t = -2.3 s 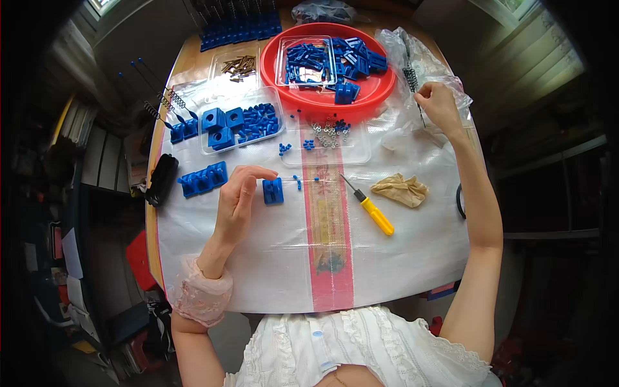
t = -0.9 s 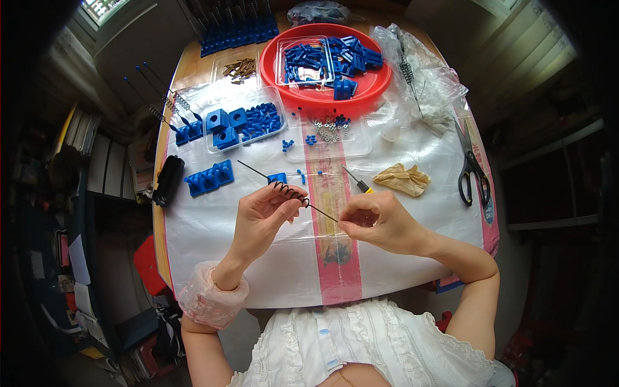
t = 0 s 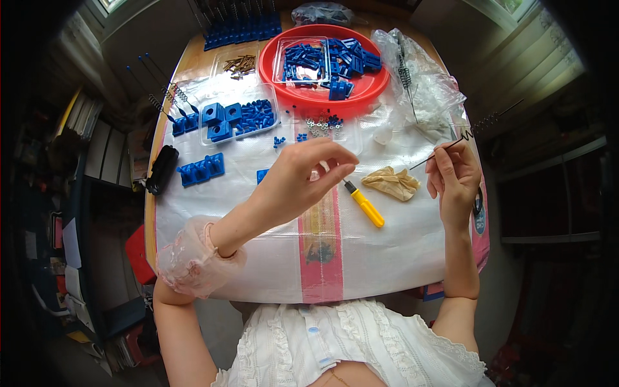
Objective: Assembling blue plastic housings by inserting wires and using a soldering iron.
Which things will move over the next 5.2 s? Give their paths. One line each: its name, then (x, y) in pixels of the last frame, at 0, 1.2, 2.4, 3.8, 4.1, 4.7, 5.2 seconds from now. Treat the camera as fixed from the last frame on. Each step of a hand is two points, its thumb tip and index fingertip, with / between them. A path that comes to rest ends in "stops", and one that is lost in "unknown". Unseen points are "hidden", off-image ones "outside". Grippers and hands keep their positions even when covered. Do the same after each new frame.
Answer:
black coiled spring rod: (474, 131) (467, 142) (464, 142) (476, 146) (428, 147) (403, 207) (406, 211)
small white thread dispenser: (382, 135) hidden hidden (310, 223) stops
left hand: (348, 170)/(354, 162) (406, 116)/(406, 110) (363, 169)/(374, 163) (322, 180)/(328, 181) (321, 180)/(326, 180) stops
right hand: (438, 150)/(436, 152) (430, 155)/(430, 154) (427, 156)/(427, 155) (394, 164)/(397, 154) (352, 161)/(352, 150) (347, 176)/(343, 171) (351, 173)/(347, 168)

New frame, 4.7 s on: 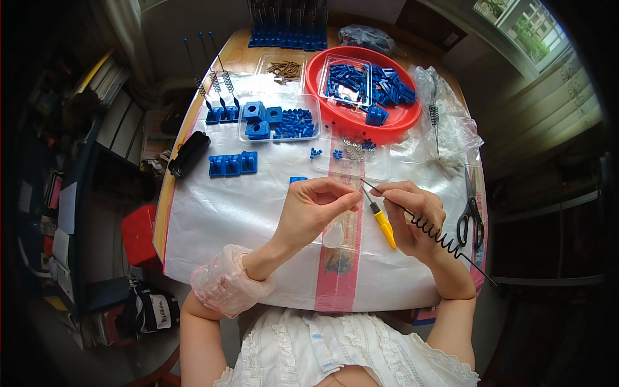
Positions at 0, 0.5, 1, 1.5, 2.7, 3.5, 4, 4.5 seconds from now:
black coiled spring rod: (430, 230) (433, 234) (423, 241) (435, 235) (433, 206) (381, 257) (377, 263) (379, 262)
left hand: (355, 196)/(359, 194) (355, 198)/(358, 194) (354, 197)/(355, 194) (351, 195)/(353, 193) (328, 215)/(331, 211) (326, 220)/(328, 216) stops
right hand: (385, 197)/(386, 191) (390, 195)/(392, 190) (378, 199)/(384, 195) (389, 191)/(398, 186) (386, 194)/(387, 186) (363, 235)/(366, 231) (363, 241)/(366, 239) (364, 240)/(366, 237)

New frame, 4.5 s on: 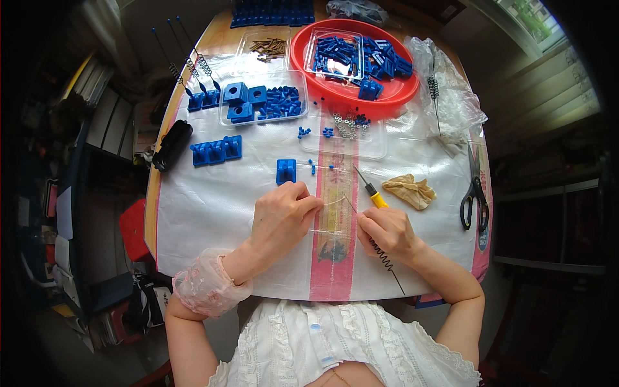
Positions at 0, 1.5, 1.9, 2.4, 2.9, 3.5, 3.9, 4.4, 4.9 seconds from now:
black coiled spring rod: (377, 248) (384, 243) (383, 245) (382, 242) (385, 240) (390, 243) (393, 245) (397, 242) (390, 246)
left hand: (317, 206)/(319, 204) (328, 203)/(327, 201) (321, 204)/(326, 199) (326, 202)/(328, 196) (330, 202)/(328, 196) (331, 201)/(332, 191) (331, 202)/(333, 190) (332, 201)/(333, 186) (335, 203)/(334, 195)
right hand: (360, 225)/(363, 222) (364, 221)/(368, 219) (365, 222)/(366, 221) (364, 218)/(364, 215) (367, 214)/(367, 213) (372, 215)/(373, 214) (375, 215)/(375, 215) (377, 212)/(378, 210) (372, 216)/(373, 216)

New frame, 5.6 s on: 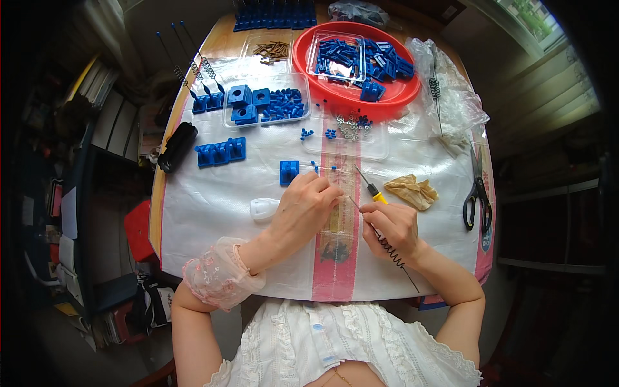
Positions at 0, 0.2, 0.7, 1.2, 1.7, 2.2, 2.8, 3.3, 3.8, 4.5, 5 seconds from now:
black coiled spring rod: (386, 246) (383, 247) (377, 250) (380, 247) (391, 238) (393, 240) (376, 248) (376, 248) (373, 251) (376, 249) (378, 245)
right hand: (369, 222)/(370, 220) (364, 225)/(368, 221) (359, 230)/(365, 225) (363, 222)/(366, 221) (365, 215)/(370, 213) (370, 211)/(372, 211) (361, 222)/(363, 219) (361, 222)/(364, 221) (361, 229)/(366, 226) (361, 224)/(365, 222) (363, 220)/(366, 217)

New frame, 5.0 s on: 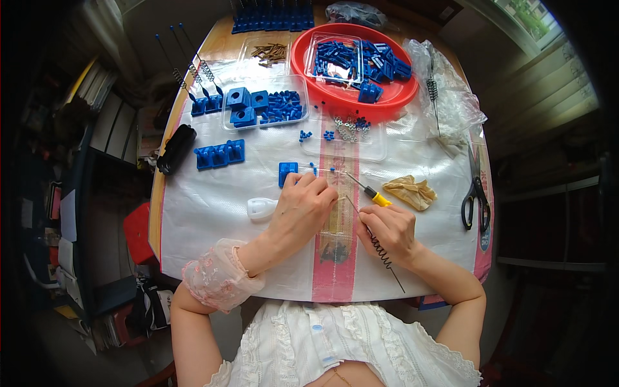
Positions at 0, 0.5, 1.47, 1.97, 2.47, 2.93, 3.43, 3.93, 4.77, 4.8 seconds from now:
black coiled spring rod: (377, 246) (375, 247) (376, 249) (377, 250) (376, 250) (376, 249) (370, 253) (368, 254) (374, 250) (374, 250)
right hand: (362, 221)/(365, 218) (360, 226)/(363, 223) (360, 226)/(363, 222) (359, 227)/(363, 222) (360, 227)/(362, 222) (361, 226)/(362, 221) (358, 231)/(362, 227) (360, 234)/(362, 229) (360, 227)/(361, 222) (360, 226)/(362, 222)

